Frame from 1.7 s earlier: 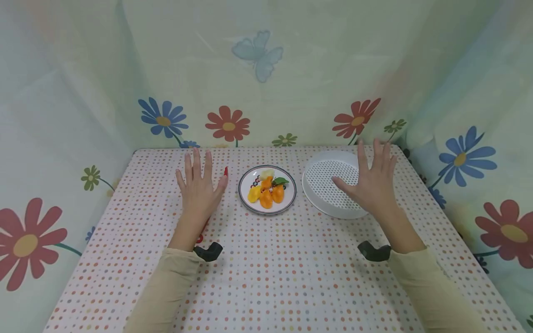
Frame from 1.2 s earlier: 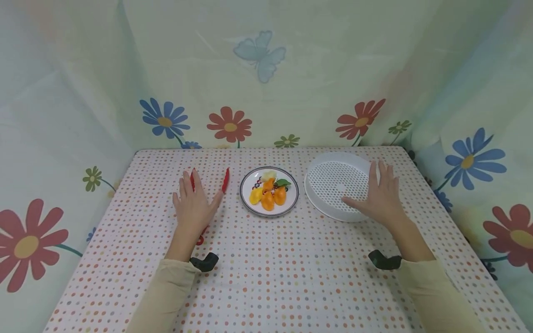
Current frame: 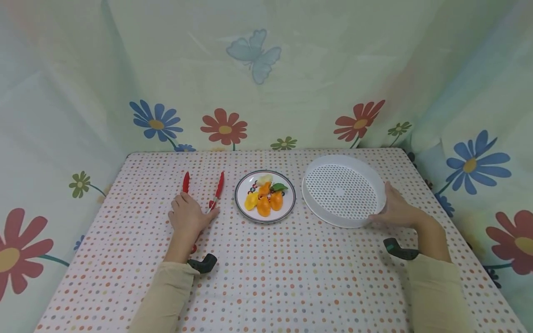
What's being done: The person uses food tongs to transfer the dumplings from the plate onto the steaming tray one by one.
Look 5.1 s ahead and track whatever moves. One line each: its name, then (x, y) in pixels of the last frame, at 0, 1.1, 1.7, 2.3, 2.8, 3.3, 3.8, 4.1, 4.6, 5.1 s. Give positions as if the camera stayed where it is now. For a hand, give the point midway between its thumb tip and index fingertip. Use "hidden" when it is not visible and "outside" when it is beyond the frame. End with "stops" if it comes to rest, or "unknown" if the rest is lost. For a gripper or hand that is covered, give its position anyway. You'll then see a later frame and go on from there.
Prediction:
red and steel food tongs: (202, 203) (202, 196) (214, 186) (244, 186) (247, 181) (252, 182) (253, 183) (254, 183) (253, 182) (297, 182)
green dumpling: (279, 188) (279, 188) (279, 188) (279, 188) (279, 188) (278, 180) (278, 181) (279, 181) (281, 179) (323, 178)
left hand: (211, 201) (207, 198) (225, 185) (257, 188) (258, 186) (264, 187) (265, 188) (265, 188) (267, 186) (307, 184)

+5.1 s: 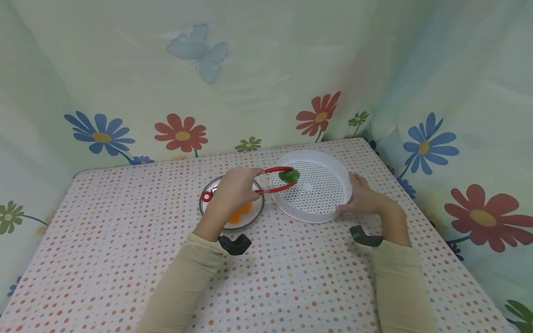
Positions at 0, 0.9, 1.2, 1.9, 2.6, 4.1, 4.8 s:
red and steel food tongs: (254, 184) (293, 179) (293, 179) (282, 176) (206, 180) (177, 210) (177, 208)
green dumpling: (289, 176) (321, 175) stops
left hand: (273, 184) (312, 181) (312, 183) (299, 176) (222, 180) (197, 210) (198, 209)

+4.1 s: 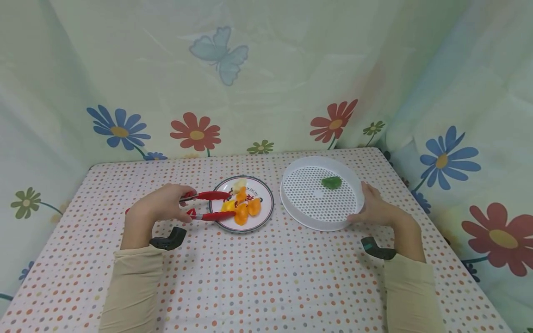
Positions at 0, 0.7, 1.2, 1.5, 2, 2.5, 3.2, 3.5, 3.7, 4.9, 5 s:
red and steel food tongs: (187, 207) (187, 205) (188, 204) (189, 202) (207, 191) (296, 188) (307, 192) (307, 191) (306, 192) (205, 192) (200, 192)
yellow dumpling: (228, 206) (227, 202) (226, 200) (227, 200) (248, 186) (331, 189) (336, 194) stops
left hand: (206, 209) (207, 207) (207, 206) (207, 205) (230, 193) (316, 190) (326, 195) (326, 195) (325, 195) (226, 190) (219, 189)

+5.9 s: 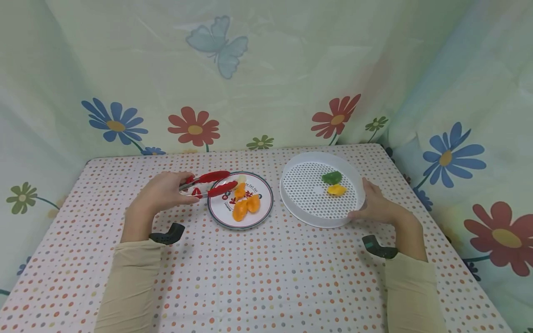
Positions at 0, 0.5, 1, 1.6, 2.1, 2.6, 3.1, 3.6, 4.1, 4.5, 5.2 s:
red and steel food tongs: (189, 190) (197, 192) (203, 193) (199, 187) (253, 188) (290, 187) (291, 186) (275, 183) (211, 209) (201, 227) (205, 226)
white dumpling: (239, 179) (239, 179) (240, 180) (237, 174) (294, 181) (323, 185) stops
left hand: (207, 189) (215, 191) (221, 192) (218, 188) (273, 191) (309, 192) (308, 191) (292, 184) (229, 209) (218, 227) (222, 230)

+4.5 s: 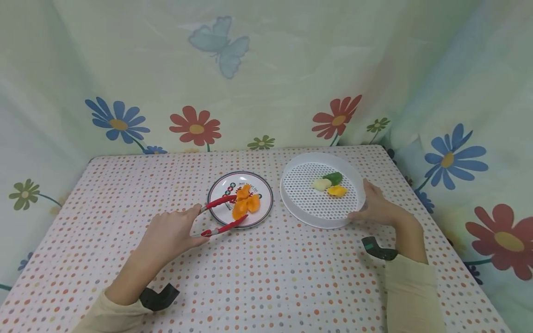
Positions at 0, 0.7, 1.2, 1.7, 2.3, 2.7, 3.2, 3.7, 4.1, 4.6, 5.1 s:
red and steel food tongs: (199, 225) (203, 225) (197, 220) (233, 203) (288, 195) (291, 194) (291, 194) (272, 190) (208, 191) (195, 193) (199, 196)
orange dumpling: (240, 210) (239, 208) (238, 204) (278, 186) (321, 193) stops
left hand: (216, 226) (220, 229) (216, 225) (253, 205) (307, 199) (310, 200) (309, 200) (289, 190) (231, 188) (216, 191) (219, 195)

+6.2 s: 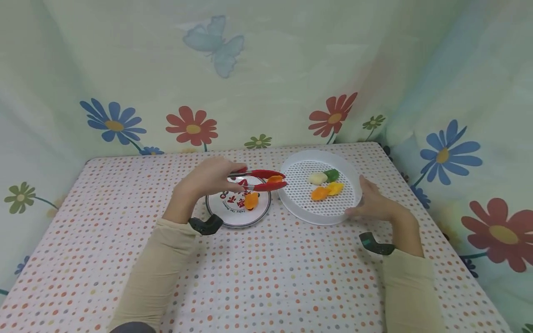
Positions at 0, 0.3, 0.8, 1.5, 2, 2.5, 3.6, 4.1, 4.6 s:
red and steel food tongs: (235, 179) (270, 176) (276, 179) (267, 179) (214, 198) (211, 204) (228, 192) (304, 192) (306, 194)
orange dumpling: (275, 179) (304, 180) (308, 184) (304, 186) (304, 186) (304, 186) (304, 186) hidden hidden
orange dumpling: (252, 201) (252, 201) (252, 201) (252, 201) (252, 201) (252, 199) (272, 192) (338, 203) (338, 203)
left hand: (256, 182) (290, 180) (297, 182) (287, 179) (234, 196) (230, 204) (251, 196) (324, 200) (326, 202)

